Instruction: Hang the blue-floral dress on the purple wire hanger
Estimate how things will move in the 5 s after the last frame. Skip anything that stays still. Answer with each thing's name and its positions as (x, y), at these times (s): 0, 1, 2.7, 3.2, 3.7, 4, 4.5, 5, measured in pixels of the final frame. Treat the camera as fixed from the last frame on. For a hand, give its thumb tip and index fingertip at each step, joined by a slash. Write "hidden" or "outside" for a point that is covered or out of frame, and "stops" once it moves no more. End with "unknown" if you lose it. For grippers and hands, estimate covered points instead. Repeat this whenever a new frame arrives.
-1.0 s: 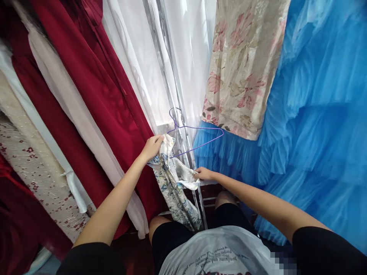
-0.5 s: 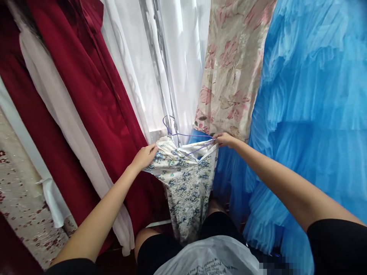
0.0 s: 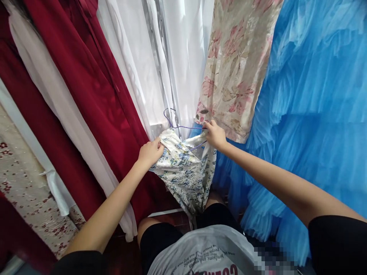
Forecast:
left hand: (161, 146)/(160, 148) (163, 154)/(163, 148) unknown
right hand: (210, 133)/(204, 129) (184, 205)/(178, 207) (180, 179)/(182, 186) (188, 189)/(193, 197) (190, 184)/(193, 186) (193, 185)/(193, 184) (192, 185)/(190, 185) (190, 178)/(190, 179)

